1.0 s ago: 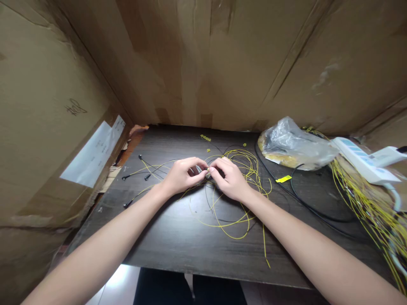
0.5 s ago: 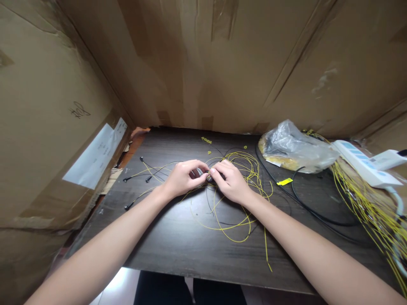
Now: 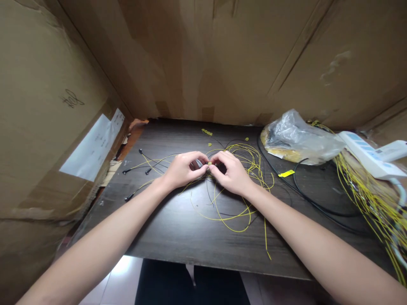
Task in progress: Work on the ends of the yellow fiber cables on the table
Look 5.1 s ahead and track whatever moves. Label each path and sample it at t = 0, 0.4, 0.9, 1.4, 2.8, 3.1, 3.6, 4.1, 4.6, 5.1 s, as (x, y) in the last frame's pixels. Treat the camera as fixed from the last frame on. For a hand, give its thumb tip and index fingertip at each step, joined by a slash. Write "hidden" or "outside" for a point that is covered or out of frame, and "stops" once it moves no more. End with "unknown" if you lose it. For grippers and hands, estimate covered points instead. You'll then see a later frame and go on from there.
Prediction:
right hand: (210, 165)/(211, 167) (210, 162)/(212, 172) (210, 162)/(214, 173) (210, 162)/(213, 172) (214, 176)/(212, 177) (215, 172)/(211, 175) (212, 165)/(211, 167) (213, 164)/(209, 163) (212, 163)/(209, 160) (212, 163)/(209, 158)

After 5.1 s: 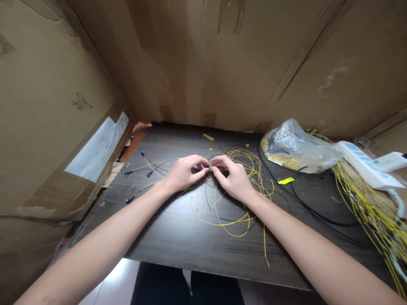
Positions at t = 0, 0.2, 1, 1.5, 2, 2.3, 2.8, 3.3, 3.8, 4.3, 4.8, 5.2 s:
right hand: (213, 168)/(210, 163) (213, 168)/(210, 163) (212, 169)/(210, 171) (212, 167)/(212, 173) (211, 167)/(214, 177) (212, 168)/(213, 174) (212, 167)/(213, 175) (212, 168)/(212, 173) (212, 169)/(212, 172) (211, 167)/(215, 177) (211, 168)/(213, 176) (212, 170)/(213, 174)

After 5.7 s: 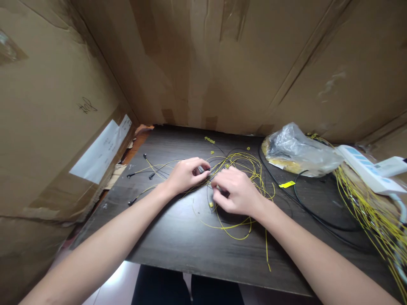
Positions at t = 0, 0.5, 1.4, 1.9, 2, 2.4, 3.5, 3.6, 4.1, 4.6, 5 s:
small yellow plastic ring: (211, 204) (212, 192) (213, 172) (213, 169) (212, 170) stops
right hand: (216, 190)/(217, 193) (211, 208)/(210, 211) (213, 170)/(216, 169) (211, 172)/(216, 169) (211, 171)/(215, 170) (212, 169)/(214, 169) (213, 170)/(213, 177) stops

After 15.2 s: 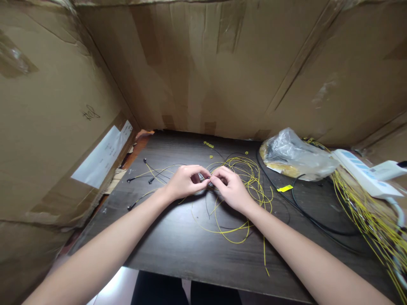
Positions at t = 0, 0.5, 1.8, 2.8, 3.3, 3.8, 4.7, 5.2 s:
yellow fiber cable with black connector: (207, 179) (207, 179) (207, 179) (207, 178) (207, 178) (208, 179) (207, 179) (203, 172)
small yellow plastic ring: (211, 177) (210, 177) (210, 177) (210, 176) (210, 176) (211, 178) (210, 179) (198, 219)
left hand: (209, 181)/(210, 179) (209, 181)/(210, 179) (209, 180)/(209, 178) (210, 180)/(211, 179) (209, 179)/(211, 177) (209, 180)/(210, 178) (207, 181)/(209, 179) (204, 172)/(206, 170)
right hand: (211, 176)/(212, 184) (211, 177)/(212, 184) (211, 175)/(213, 186) (212, 175)/(213, 186) (212, 174)/(212, 184) (211, 175)/(213, 185) (212, 177)/(213, 184) (208, 201)/(206, 203)

